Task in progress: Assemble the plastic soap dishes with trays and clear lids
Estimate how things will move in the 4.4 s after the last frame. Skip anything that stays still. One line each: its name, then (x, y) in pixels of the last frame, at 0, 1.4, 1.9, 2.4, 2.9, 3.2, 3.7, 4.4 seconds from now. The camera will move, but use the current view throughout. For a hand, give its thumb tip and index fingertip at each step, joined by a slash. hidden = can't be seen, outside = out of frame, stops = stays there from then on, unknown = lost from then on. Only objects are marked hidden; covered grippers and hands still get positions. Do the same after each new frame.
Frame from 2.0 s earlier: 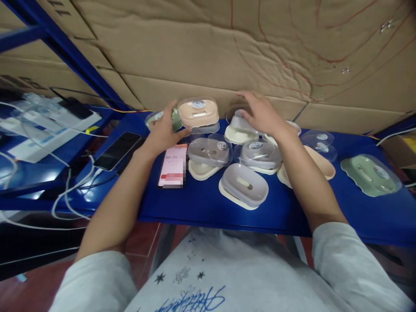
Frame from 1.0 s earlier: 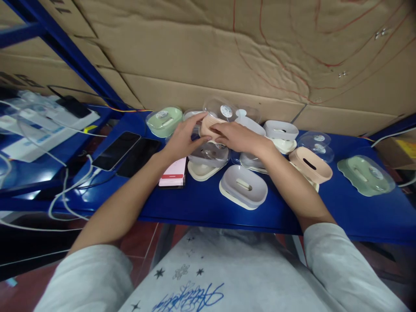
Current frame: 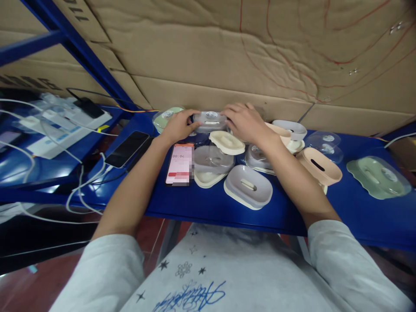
gray slotted tray: (209, 122) (209, 120) (213, 129) (213, 126) (214, 121) (237, 134) (240, 127) hidden
clear lid with sticker: (209, 117) (192, 134) (188, 139) (183, 144) stops
cream scalloped base: (208, 131) (207, 127) (203, 133) (193, 130) (198, 123) (226, 132) (231, 140) (231, 140)
green slotted tray: (166, 120) (166, 120) (166, 120) (172, 121) (175, 104) (202, 106) (215, 121) (218, 124)
clear lid with sticker: (166, 115) (166, 115) (166, 115) (171, 115) (173, 98) (199, 98) (220, 102) (224, 119)
left hand: (202, 124)/(202, 114) (204, 118)/(206, 108) (210, 124)/(212, 121) (182, 126)/(168, 110) (185, 120)/(166, 94) (204, 126)/(186, 89) (217, 143)/(201, 99) (219, 143)/(209, 108)
right hand: (227, 120)/(219, 118) (218, 121)/(217, 106) (212, 139)/(212, 133) (222, 120)/(213, 110) (213, 126)/(207, 103) (220, 119)/(212, 88) (232, 111)/(229, 90) (224, 132)/(218, 132)

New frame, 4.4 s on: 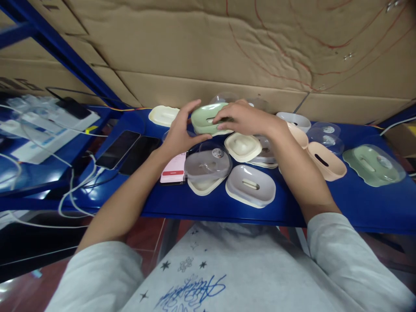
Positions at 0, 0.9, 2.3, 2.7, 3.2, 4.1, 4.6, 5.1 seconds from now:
cream scalloped base: (242, 146) (242, 146) (242, 146) (242, 146) (242, 146) (245, 148) (253, 144) (241, 146)
green slotted tray: (211, 119) (231, 114) (229, 118) stops
gray slotted tray: (251, 184) (251, 184) (251, 184) (249, 181) (249, 185) (238, 201) (234, 198) (237, 202)
left hand: (212, 138)/(199, 102) (207, 137)/(213, 129) (201, 164)/(204, 151) (208, 201)/(209, 189) (231, 211)/(240, 198) (233, 215)/(237, 208) (232, 213)/(234, 202) (233, 217)/(234, 204)
right hand: (217, 127)/(211, 127) (223, 103)/(220, 104) (238, 194)/(225, 181) (263, 194)/(258, 179) (257, 201)/(254, 186) (252, 156)/(245, 148) (268, 166)/(268, 142) (207, 174)/(208, 149)

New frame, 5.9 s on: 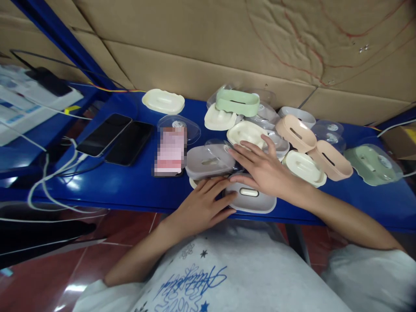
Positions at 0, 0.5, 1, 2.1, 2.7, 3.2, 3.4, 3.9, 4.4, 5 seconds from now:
gray slotted tray: (250, 193) (250, 192) (251, 192) (253, 195) (251, 196) (250, 196) (250, 195) (295, 179) (321, 159) (355, 133)
clear lid with sticker: (222, 153) (268, 166) (250, 187) (254, 190) (253, 191) (252, 192) (253, 191) (298, 174) (322, 155) (355, 130)
cream scalloped base: (198, 181) (198, 181) (198, 181) (198, 181) (198, 181) (198, 181) (198, 181) (198, 181) (203, 176) (229, 185)
left hand: (235, 209)/(237, 196) (233, 208)/(238, 194) (232, 205)/(241, 185) (234, 207)/(244, 185) (234, 208)/(245, 187) (232, 209)/(242, 190) (233, 208)/(242, 189) (232, 204)/(240, 186) (232, 203)/(236, 192) (224, 200)/(232, 199)
right hand: (232, 175)/(228, 152) (277, 184)/(277, 170) (263, 214)/(257, 198) (266, 214)/(266, 196) (263, 216)/(261, 199) (262, 218)/(258, 203) (262, 218)/(258, 202) (303, 198)/(319, 172) unknown

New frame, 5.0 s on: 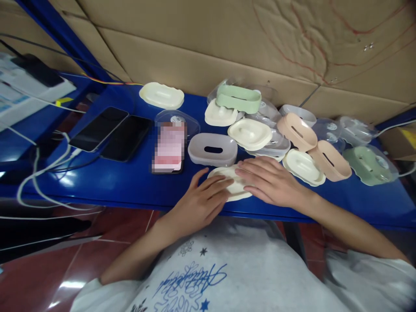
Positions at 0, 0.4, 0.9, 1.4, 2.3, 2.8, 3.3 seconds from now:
gray slotted tray: (213, 149) (212, 149) (231, 166) (237, 175) stops
cream scalloped base: (229, 183) (234, 183) (240, 187) (238, 188) (236, 188) hidden hidden
clear lid with sticker: (272, 142) (272, 142) (272, 142) (272, 142) (268, 151) (251, 163) (239, 170)
left hand: (224, 198)/(232, 197) (206, 175)/(214, 156) (224, 190)/(233, 180) (228, 194)/(239, 187) (228, 192)/(229, 162) (228, 193)/(222, 153) (228, 193)/(225, 156)
right hand: (245, 189)/(236, 173) (244, 192)/(233, 175) (250, 191)/(247, 169) (250, 192)/(238, 182) (265, 158)/(265, 139) (263, 178)/(261, 165) (247, 191)/(239, 171)

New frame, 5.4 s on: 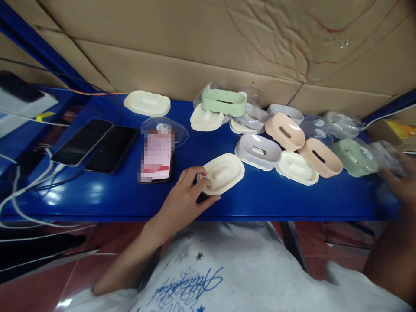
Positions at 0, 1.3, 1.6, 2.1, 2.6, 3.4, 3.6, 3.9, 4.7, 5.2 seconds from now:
cream scalloped base: (222, 174) (226, 183) (228, 191) (220, 176) (216, 181) (222, 193) hidden hidden hidden hidden
clear lid with sticker: (164, 131) (164, 131) (164, 131) (164, 131) (164, 131) (164, 131) (164, 131) (168, 129) (216, 173) (219, 175)
gray slotted tray: (389, 159) (374, 155) stops
clear lid with sticker: (389, 156) (374, 151) stops
gray slotted tray: (259, 150) (249, 151) (241, 168) (247, 154) (231, 177) (223, 181) (223, 180) (222, 176) (216, 182) (219, 183)
left hand: (217, 193)/(211, 188) (217, 200)/(218, 195) (220, 206)/(222, 195) (212, 192)/(214, 188) (213, 196)/(217, 186) (191, 174)/(193, 156) (164, 134)/(162, 117) (165, 137)/(165, 116) (219, 196)/(215, 158) (222, 196)/(223, 163)
right hand: (378, 156)/(390, 152) (259, 161)/(250, 151) (250, 182)/(242, 169) (253, 176)/(249, 168) (241, 195)/(235, 191) (236, 192)/(226, 188) (238, 191)/(225, 189) (237, 189)/(221, 185) (236, 190)/(224, 178) (238, 192)/(230, 182)

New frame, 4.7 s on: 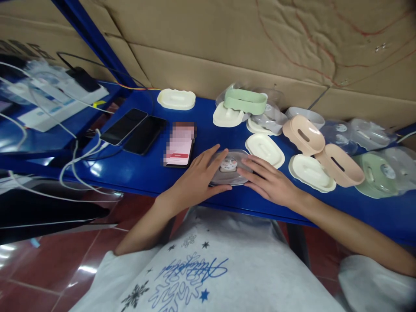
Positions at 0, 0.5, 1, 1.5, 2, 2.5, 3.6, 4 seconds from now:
clear lid with sticker: (230, 166) (233, 168) (235, 171) (237, 177) (231, 173) (199, 100) (195, 101) (195, 101)
gray slotted tray: (230, 172) (233, 173) (235, 176) (237, 181) (231, 177) (199, 105) (195, 105) (195, 105)
left hand: (230, 187)/(231, 151) (233, 188)/(237, 157) (236, 192)/(241, 160) (234, 198)/(243, 165) (225, 191)/(234, 157) (210, 110)/(196, 88) (188, 111)/(175, 100) (180, 101)/(172, 100)
right hand: (247, 184)/(238, 169) (248, 187)/(243, 172) (249, 191)/(244, 177) (249, 196)/(244, 174) (249, 192)/(249, 164) (249, 186)/(242, 162) (249, 185)/(239, 168) (249, 184)/(240, 171)

